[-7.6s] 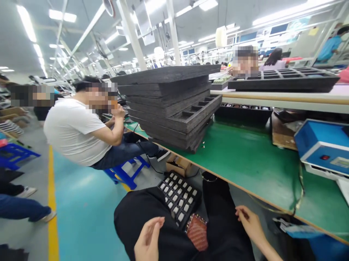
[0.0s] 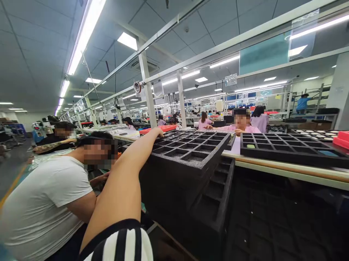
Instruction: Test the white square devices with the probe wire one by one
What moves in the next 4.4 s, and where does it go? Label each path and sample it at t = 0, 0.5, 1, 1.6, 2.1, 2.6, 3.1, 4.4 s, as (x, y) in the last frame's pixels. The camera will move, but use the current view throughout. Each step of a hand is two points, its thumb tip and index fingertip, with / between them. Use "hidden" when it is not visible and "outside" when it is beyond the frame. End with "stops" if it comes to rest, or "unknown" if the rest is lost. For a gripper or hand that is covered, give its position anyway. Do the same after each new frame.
white square device: hidden hidden (300, 255) (294, 218) (303, 229) stops

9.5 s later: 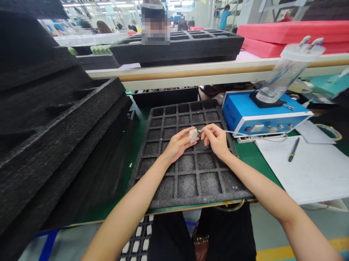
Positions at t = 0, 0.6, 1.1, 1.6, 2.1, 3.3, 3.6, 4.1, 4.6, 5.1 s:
white probe wire: (240, 134) (239, 134) (240, 134) (239, 133) (239, 134) (239, 134) (239, 134) (239, 134) (240, 140) (247, 150)
right hand: (203, 129)/(203, 132) (202, 130)/(202, 134) (202, 130)/(202, 134) (202, 130)/(201, 134) (202, 130)/(201, 134) (202, 130)/(201, 134) (202, 130)/(201, 134) (202, 130)/(201, 134) (203, 128)/(202, 127) (197, 134)/(197, 139)

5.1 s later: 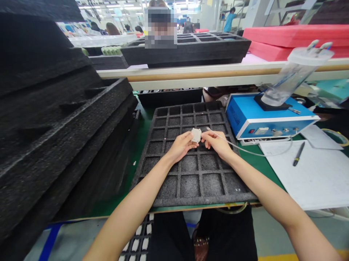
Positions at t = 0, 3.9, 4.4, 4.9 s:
white square device: (196, 135) hidden (190, 143) (190, 143)
white probe wire: (251, 152) hidden (269, 192) (269, 192)
left hand: (196, 135)/(198, 135) outside outside outside

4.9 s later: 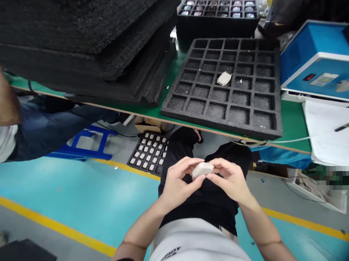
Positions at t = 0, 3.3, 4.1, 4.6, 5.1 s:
white square device: (202, 171) (220, 172) (220, 170) (223, 151) (209, 98)
right hand: (206, 177)/(205, 169) (226, 177)/(221, 172) (228, 174)/(220, 171) (228, 156)/(224, 155) (272, 149)/(261, 146)

